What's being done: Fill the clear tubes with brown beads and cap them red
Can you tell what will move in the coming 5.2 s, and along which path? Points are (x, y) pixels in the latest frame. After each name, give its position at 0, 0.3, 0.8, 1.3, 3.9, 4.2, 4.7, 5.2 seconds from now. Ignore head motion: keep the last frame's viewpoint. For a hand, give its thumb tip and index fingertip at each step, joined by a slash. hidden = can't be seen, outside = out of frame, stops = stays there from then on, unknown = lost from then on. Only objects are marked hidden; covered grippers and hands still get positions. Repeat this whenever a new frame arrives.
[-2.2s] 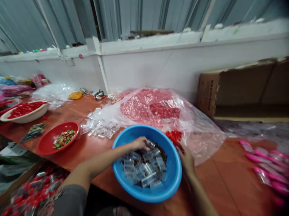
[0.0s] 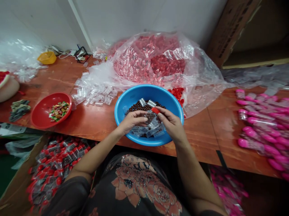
clear plastic tubes: (148, 116) (148, 117) (148, 118) (149, 120) (102, 114) stops
red plastic caps: (155, 110) (153, 113) (162, 113) (155, 115) (106, 110) stops
left hand: (148, 119)/(150, 114) (149, 121)/(151, 114) (149, 123)/(151, 116) (151, 124)/(152, 117) (147, 103)/(141, 99) (143, 104)/(145, 99) (142, 110)/(141, 109) (150, 109)/(148, 105)
right hand: (159, 113)/(155, 107) (156, 118)/(152, 110) (162, 116)/(160, 107) (150, 126)/(151, 112) (181, 109)/(180, 106) (180, 109)/(179, 105) stops

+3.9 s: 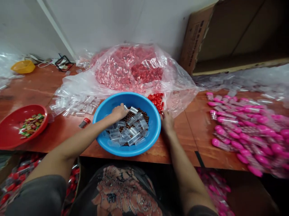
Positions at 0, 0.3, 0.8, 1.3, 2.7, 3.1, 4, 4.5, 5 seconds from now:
clear plastic tubes: (126, 110) (127, 108) (125, 115) (130, 112) (129, 123) (128, 125) (126, 129) (124, 130) (119, 138)
red plastic caps: (162, 112) (162, 114) (162, 113) (162, 112) (142, 118) (134, 122) (130, 126) (129, 125) (119, 130)
left hand: (129, 110)/(124, 107) (125, 112)/(128, 107) (125, 117)/(124, 116) (133, 117)/(130, 113) (132, 129)/(135, 121) (130, 132)/(134, 124) (128, 136)/(132, 127) (127, 135)/(129, 127) (116, 121)/(126, 122)
right hand: (161, 114)/(161, 111) (161, 114)/(160, 111) (160, 115)/(160, 111) (160, 115)/(160, 110) (144, 120)/(143, 114) (137, 126)/(135, 119) (137, 131)/(129, 125) (132, 135)/(127, 125) (119, 143)/(116, 126)

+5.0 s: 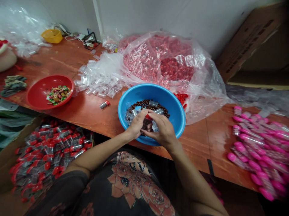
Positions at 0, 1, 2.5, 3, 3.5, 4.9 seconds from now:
clear plastic tubes: (147, 125) (137, 118) (143, 130) hidden hidden hidden
red plastic caps: (148, 118) (140, 111) (146, 123) hidden hidden hidden
left hand: (148, 108)/(154, 112) (132, 100)/(142, 109) (148, 113)/(154, 118) unknown
right hand: (144, 130)/(148, 113) (143, 101)/(144, 96) (141, 136)/(146, 120) (191, 112)/(189, 110) (180, 110)/(178, 110) (182, 112)/(182, 112)

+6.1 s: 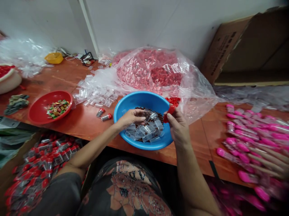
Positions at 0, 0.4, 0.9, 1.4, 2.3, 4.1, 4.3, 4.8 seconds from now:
clear plastic tubes: (144, 115) (144, 120) (144, 122) (145, 128) (143, 133) (101, 119) stops
red plastic caps: (169, 112) (159, 112) (150, 120) (146, 120) (147, 126) (106, 117) stops
red plastic caps: hidden hidden hidden hidden hidden (178, 108) (184, 107) (192, 121)
left hand: (147, 120)/(150, 113) (144, 125)/(147, 119) (144, 126)/(147, 122) (148, 120)/(148, 117) (138, 115)/(149, 115) (148, 117)/(145, 116) (148, 119)/(149, 114) (144, 115)/(143, 113)
right hand: (168, 114)/(170, 106) (158, 112)/(158, 102) (153, 124)/(159, 123) (142, 135)/(149, 125) (155, 125)/(159, 120) (175, 107)/(174, 107) (184, 110)/(187, 108) (190, 121)/(198, 115)

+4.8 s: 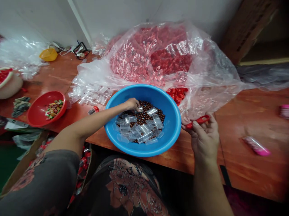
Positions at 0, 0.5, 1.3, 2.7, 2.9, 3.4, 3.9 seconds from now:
clear plastic tubes: (140, 109) (151, 106) (134, 121) (131, 129) (131, 129) (128, 133) (130, 138)
red plastic caps: (197, 122) (195, 127) (149, 116) (133, 124) (132, 124) (129, 123) (129, 126)
left hand: (141, 113)/(140, 109) (154, 112)/(152, 106) (135, 129)/(139, 118) (134, 136)/(140, 127) (134, 137)/(140, 127) (132, 136)/(135, 128) (119, 117)/(134, 128)
right hand: (194, 121)/(207, 113) (193, 126)/(203, 119) (157, 115)/(153, 110) (141, 131)/(140, 117) (140, 130)/(139, 118) (127, 140)/(131, 121) (128, 140)/(128, 127)

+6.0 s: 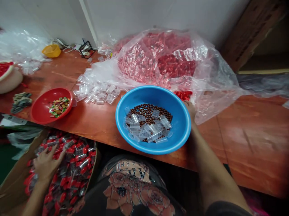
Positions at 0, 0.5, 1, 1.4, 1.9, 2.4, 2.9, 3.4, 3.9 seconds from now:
clear plastic tubes: hidden hidden (137, 109) (154, 110) (161, 111) (158, 108) (148, 113) (147, 119) (149, 124)
red plastic caps: hidden hidden hidden (184, 111) (187, 113) (187, 107) (175, 111) (156, 118) (168, 117)

